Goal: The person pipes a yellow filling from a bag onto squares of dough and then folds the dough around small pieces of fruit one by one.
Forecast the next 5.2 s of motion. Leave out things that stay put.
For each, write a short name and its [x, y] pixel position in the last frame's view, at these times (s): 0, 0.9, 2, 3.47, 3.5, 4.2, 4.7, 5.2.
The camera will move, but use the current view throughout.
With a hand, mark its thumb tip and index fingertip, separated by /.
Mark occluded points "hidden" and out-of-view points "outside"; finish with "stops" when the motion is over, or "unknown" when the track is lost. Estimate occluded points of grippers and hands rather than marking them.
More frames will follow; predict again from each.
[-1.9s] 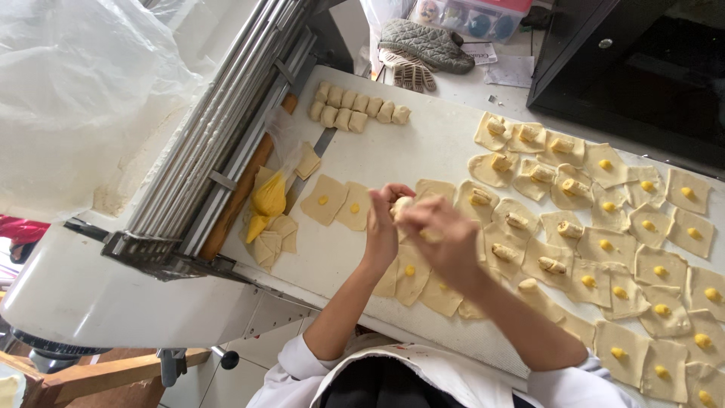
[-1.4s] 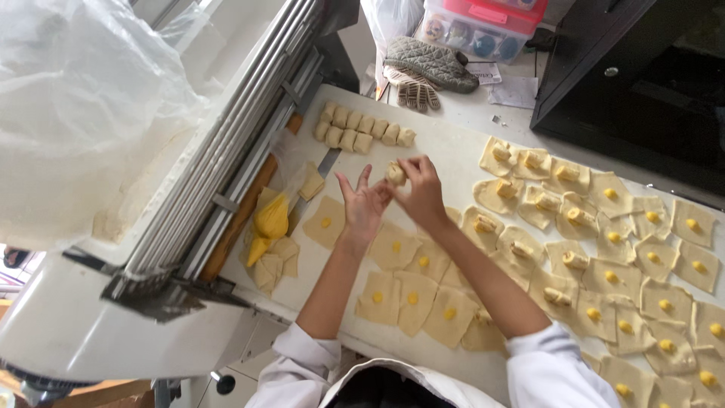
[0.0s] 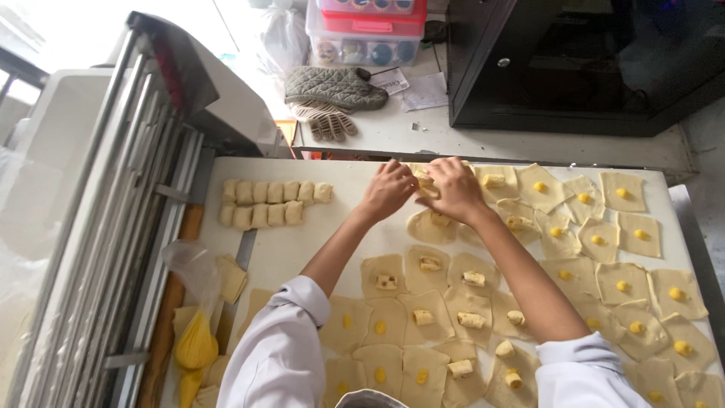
dough piece with fruit filling: [424, 180] [430, 156] [347, 369] [346, 391] [348, 390] [331, 372] [309, 227] hidden
left hand: [415, 187]/[414, 186] [429, 165]/[424, 151] [367, 338]/[378, 341] [337, 346]/[355, 346] [338, 347]/[355, 347] [289, 356]/[350, 327] [287, 251]/[283, 236] [303, 241]/[300, 218]
right hand: [420, 198]/[428, 173] [493, 152]/[490, 139] [364, 328]/[352, 323] [354, 397]/[345, 365] [355, 393]/[347, 363] [332, 382]/[329, 372] [303, 234]/[309, 205] [332, 240]/[328, 228]

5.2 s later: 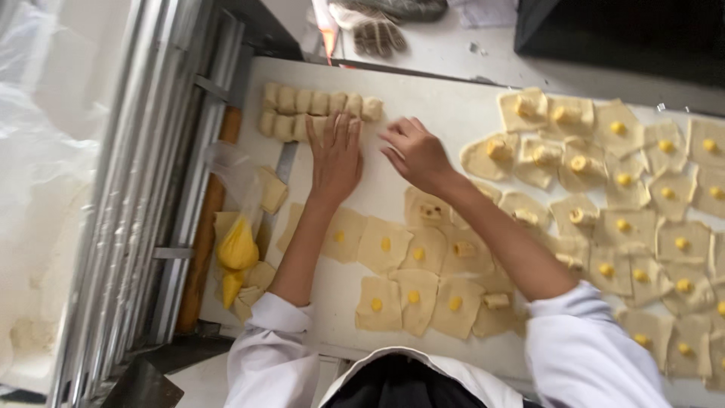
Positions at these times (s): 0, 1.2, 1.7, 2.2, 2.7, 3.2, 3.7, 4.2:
dough piece with fruit filling: [428, 210] [414, 225] [403, 234] [344, 276] [306, 295] [357, 323] [345, 306] [348, 319]
left hand: [355, 150]/[354, 123] [408, 227]/[407, 212] [393, 237]/[403, 235] [342, 268]/[353, 261] [282, 283]/[309, 266] [321, 306]/[375, 293] [325, 293]/[352, 281] [303, 312]/[332, 295]
right hand: [387, 151]/[384, 138] [422, 230]/[424, 211] [406, 237]/[400, 223] [352, 274]/[340, 255] [339, 359]/[323, 337] [354, 334]/[339, 292] [343, 332]/[334, 327] [361, 328]/[350, 302]

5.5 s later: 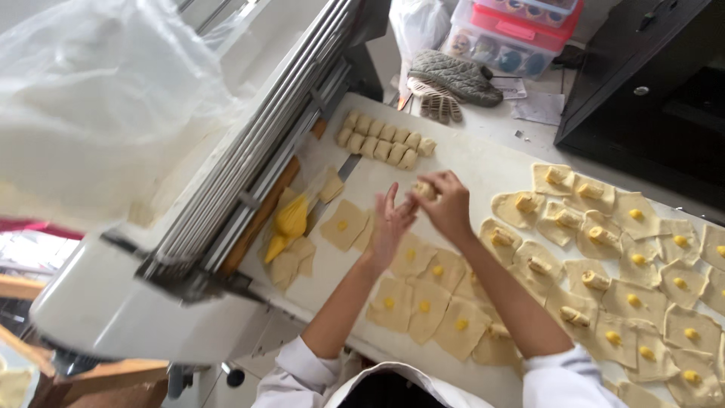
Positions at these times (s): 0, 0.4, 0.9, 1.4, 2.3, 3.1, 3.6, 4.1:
dough piece with fruit filling: [424, 189] [420, 164] [424, 164] stops
dough piece with fruit filling: [519, 207] [519, 207] [519, 207] [519, 207] [533, 200] [541, 189] [548, 195] [552, 171]
left hand: [374, 193]/[394, 183] [408, 169]/[414, 145] [416, 172]/[417, 145] [463, 248]/[465, 241] [511, 212]/[513, 210] [531, 202]/[528, 200] [537, 211]/[545, 191] [552, 177]/[550, 165]
right hand: [409, 193]/[423, 176] [415, 150]/[431, 148] [424, 166]/[430, 150] [495, 250]/[495, 246] [528, 222]/[532, 219] [529, 209]/[538, 194] [566, 185]/[562, 181] [635, 189]/[633, 180]

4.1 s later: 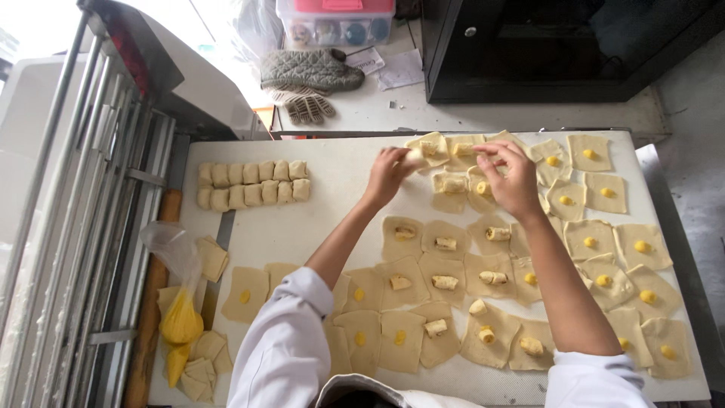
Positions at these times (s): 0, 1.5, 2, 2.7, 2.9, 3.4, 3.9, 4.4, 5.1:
dough piece with fruit filling: [412, 158] [355, 314] [347, 317] [346, 321] [341, 316] [337, 308] [338, 252] [300, 235] [313, 162]
left hand: [414, 164]/[409, 151] [340, 283]/[370, 298] [336, 285]/[360, 291] [331, 296]/[344, 278] [324, 289]/[343, 288] [315, 294]/[345, 267] [321, 286]/[281, 245] [303, 235]/[304, 222] [283, 182]/[278, 169]
right hand: [479, 158]/[474, 149] [360, 289]/[358, 282] [340, 339]/[339, 330] [356, 328]/[340, 282] [358, 308]/[353, 284] [336, 310]/[346, 295] [343, 241]/[348, 215] [307, 234]/[314, 211] [314, 160]/[315, 158]

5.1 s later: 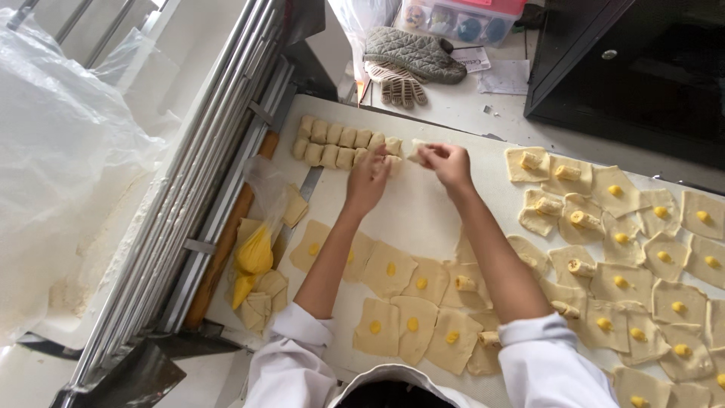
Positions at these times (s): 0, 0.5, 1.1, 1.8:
left hand: [387, 162]/[384, 148] [432, 152]/[422, 126] [517, 161]/[522, 160] [522, 172]/[520, 167]
right hand: [420, 148]/[419, 147] [471, 157]/[479, 147] [546, 170]/[546, 158] [520, 174]/[524, 171]

